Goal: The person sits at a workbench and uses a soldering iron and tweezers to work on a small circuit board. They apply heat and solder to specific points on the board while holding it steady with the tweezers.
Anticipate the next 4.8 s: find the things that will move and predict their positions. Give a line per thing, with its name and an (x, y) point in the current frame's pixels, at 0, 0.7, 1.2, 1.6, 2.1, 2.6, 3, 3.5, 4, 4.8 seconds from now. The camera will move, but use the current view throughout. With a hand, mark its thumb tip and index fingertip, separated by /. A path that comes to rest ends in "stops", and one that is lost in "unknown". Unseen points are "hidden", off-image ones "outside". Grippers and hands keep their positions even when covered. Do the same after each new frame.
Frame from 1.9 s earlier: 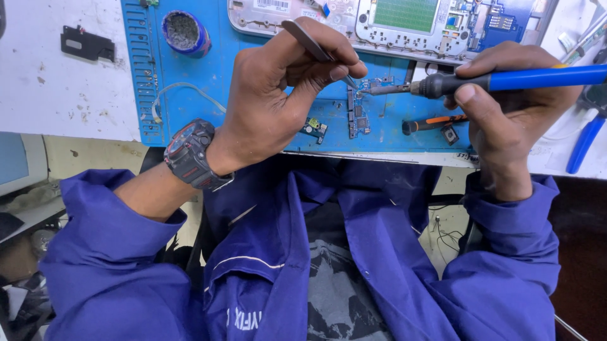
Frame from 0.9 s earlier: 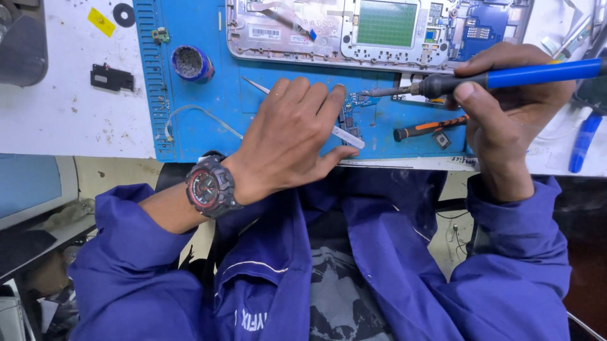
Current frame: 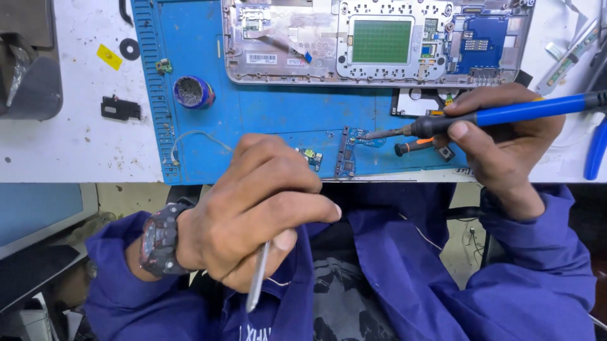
blue soldering iron: (488, 117) (484, 114) (477, 113) (474, 114) (470, 114) (469, 114) (469, 114) stops
metal tweezers: (266, 242) (288, 207) (299, 177) (307, 175) (307, 177) (306, 178) (307, 178) (309, 179) (308, 177) (352, 208)
left hand: (290, 235)/(333, 215) (303, 177)/(325, 200) (327, 169)/(335, 170) (324, 164)/(338, 171) (326, 165)/(343, 161) (327, 167)/(336, 171) (328, 166)/(339, 170) (326, 166)/(338, 168) (327, 163)/(337, 166) (364, 220)/(359, 215)
right hand: (451, 122)/(457, 105) (448, 116)/(453, 103) (441, 119)/(446, 102) (438, 118)/(442, 105) (436, 117)/(443, 105) (436, 119)/(441, 105) (439, 118)/(445, 105) (436, 120)/(446, 105) (435, 122)/(446, 106) (436, 122)/(442, 108)

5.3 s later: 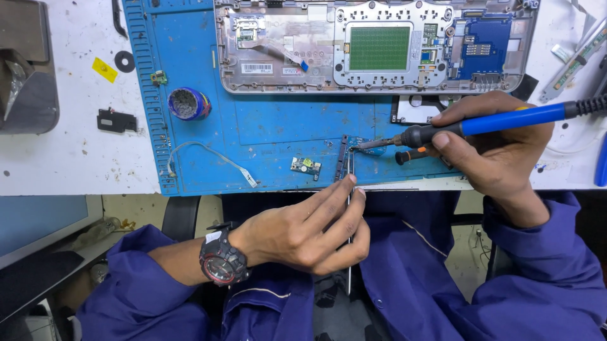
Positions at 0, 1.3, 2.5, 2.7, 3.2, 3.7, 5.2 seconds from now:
blue soldering iron: (474, 126) (475, 125) (473, 125) (476, 132) (483, 132) (485, 134) (489, 140)
metal tweezers: (350, 220) (348, 218) (348, 219) (347, 219) (347, 219) (345, 206) (340, 200)
left hand: (360, 224)/(357, 223) (358, 221)/(362, 211) (354, 220)/(361, 211) (355, 218)/(362, 210) (357, 218)/(361, 209) (351, 215)/(357, 198) (348, 208)/(353, 196)
right hand: (436, 130)/(444, 114) (437, 130)/(445, 115) (436, 129)/(446, 114) (434, 135)/(443, 119) (446, 130)/(450, 119) (452, 146)/(452, 125) (452, 144)/(453, 132)

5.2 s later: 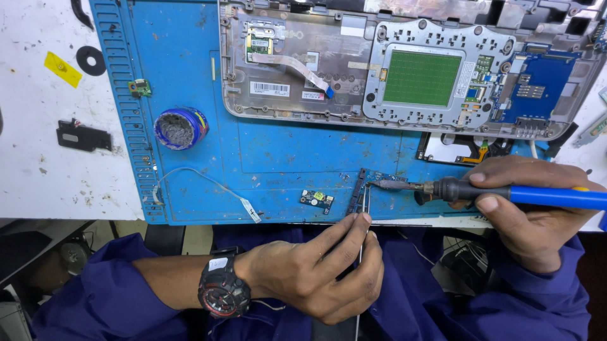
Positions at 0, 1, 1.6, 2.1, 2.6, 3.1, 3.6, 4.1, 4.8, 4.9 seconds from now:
blue soldering iron: (522, 195) (520, 193) (521, 193) (521, 194) (522, 193) (521, 195) (520, 195) (520, 188) (522, 178) (523, 177)
metal tweezers: (361, 260) (360, 260) (363, 261) (364, 261) (367, 262) (365, 260) (365, 261) (365, 272) (364, 278) (365, 278)
left hand: (373, 277)/(374, 253) (376, 275)/(375, 253) (377, 272)/(376, 250) (379, 280)/(378, 251) (379, 271)/(381, 251) (381, 273)/(384, 254) (380, 276)/(380, 251) (379, 285)/(378, 256) (383, 292)/(372, 262) (383, 294)/(373, 264)
right hand: (479, 191)/(481, 177) (476, 193)/(480, 176) (476, 197)/(477, 177) (477, 197)/(480, 177) (475, 190)/(478, 175) (476, 191)/(480, 177) (475, 196)/(480, 178) (473, 184)/(478, 166) (478, 176)/(487, 160) (484, 174)/(493, 157)

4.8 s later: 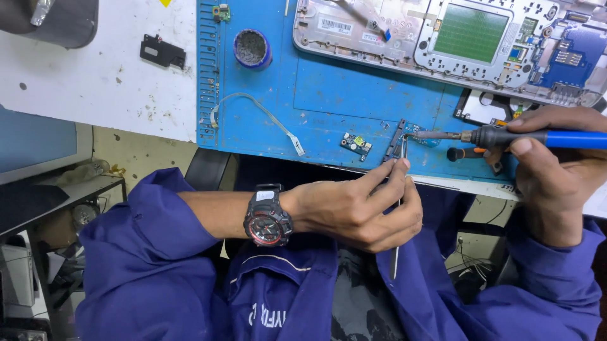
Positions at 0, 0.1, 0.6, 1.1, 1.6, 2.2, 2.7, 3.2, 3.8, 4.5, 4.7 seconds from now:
blue soldering iron: (553, 139) (554, 140) (556, 138) (559, 139) outside (588, 141) (563, 137) outside outside (323, 85) (323, 97)
metal tweezers: (398, 207) (399, 206) (399, 205) (401, 215) (460, 237) (577, 213) outside (478, 239) (422, 180) (502, 172) (521, 181)
left hand: (417, 216)/(406, 195) (418, 217)/(407, 196) (416, 208)/(409, 196) (418, 223)/(416, 208) (489, 273)/(484, 224) (598, 237)/outside (554, 263)/outside (434, 63)/(478, 49) (381, 10)/outside (239, 70)/(353, 73) (355, 126)/(348, 82)
right hand: (510, 137)/(519, 125) (516, 136)/(525, 124) (509, 136)/(514, 124) (521, 137)/(524, 124) (558, 152)/(596, 131) (606, 147)/(596, 132) (510, 194)/(551, 175) (473, 224)/(442, 207) (381, 174)/(400, 180) (456, 170)/(471, 168) (487, 174)/(485, 173)

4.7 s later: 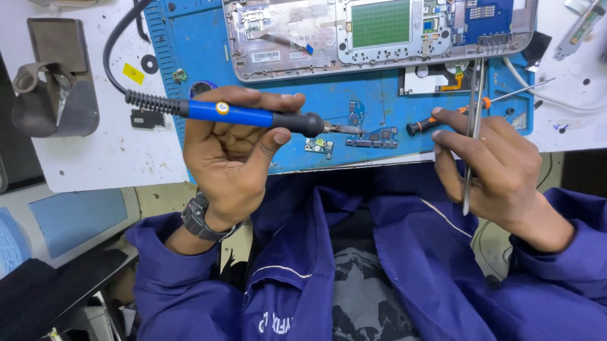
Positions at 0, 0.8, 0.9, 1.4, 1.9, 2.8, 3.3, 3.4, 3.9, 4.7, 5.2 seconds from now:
blue soldering iron: (242, 116) (271, 180) (272, 179) (278, 179) (288, 183) (292, 186) (292, 186) (292, 186) (294, 187) (298, 199) (299, 200)
metal tweezers: (472, 134) (480, 157) (481, 154) (504, 131) (484, 140) (445, 151) (428, 142) stops
left hand: (281, 130)/(253, 100) (295, 179)/(269, 177) (298, 175)/(275, 178) (307, 177)/(283, 179) (312, 183)/(289, 186) (325, 187)/(300, 185) (323, 187)/(297, 187) (322, 188)/(295, 189) (321, 185)/(299, 188) (322, 193)/(310, 198) (319, 193)/(311, 195)
right hand: (441, 137)/(438, 136) (459, 175)/(457, 148) (458, 158)/(461, 156) (451, 222)/(495, 103) (467, 157)/(465, 167) (436, 149)/(429, 141) (412, 137)/(410, 130) (412, 136)/(410, 129) (408, 136)/(406, 130) stops

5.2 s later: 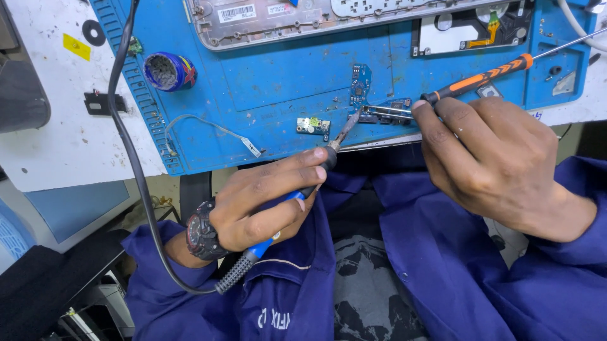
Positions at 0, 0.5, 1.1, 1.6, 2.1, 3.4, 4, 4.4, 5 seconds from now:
left hand: (315, 190)/(303, 201) (309, 202)/(300, 207) (301, 197)/(296, 207) (301, 200)/(300, 206) (301, 200)/(299, 208) (299, 207)/(297, 206) (301, 197)/(297, 204) (301, 196)/(295, 201) (302, 201)/(301, 199)
right hand: (423, 115)/(421, 106) (425, 116)/(419, 106) (423, 118)/(418, 108) (413, 105)/(420, 109) (413, 110)/(419, 111) (407, 110)/(417, 105) (404, 108)/(420, 106) (406, 109)/(415, 104) (406, 120)/(413, 106)

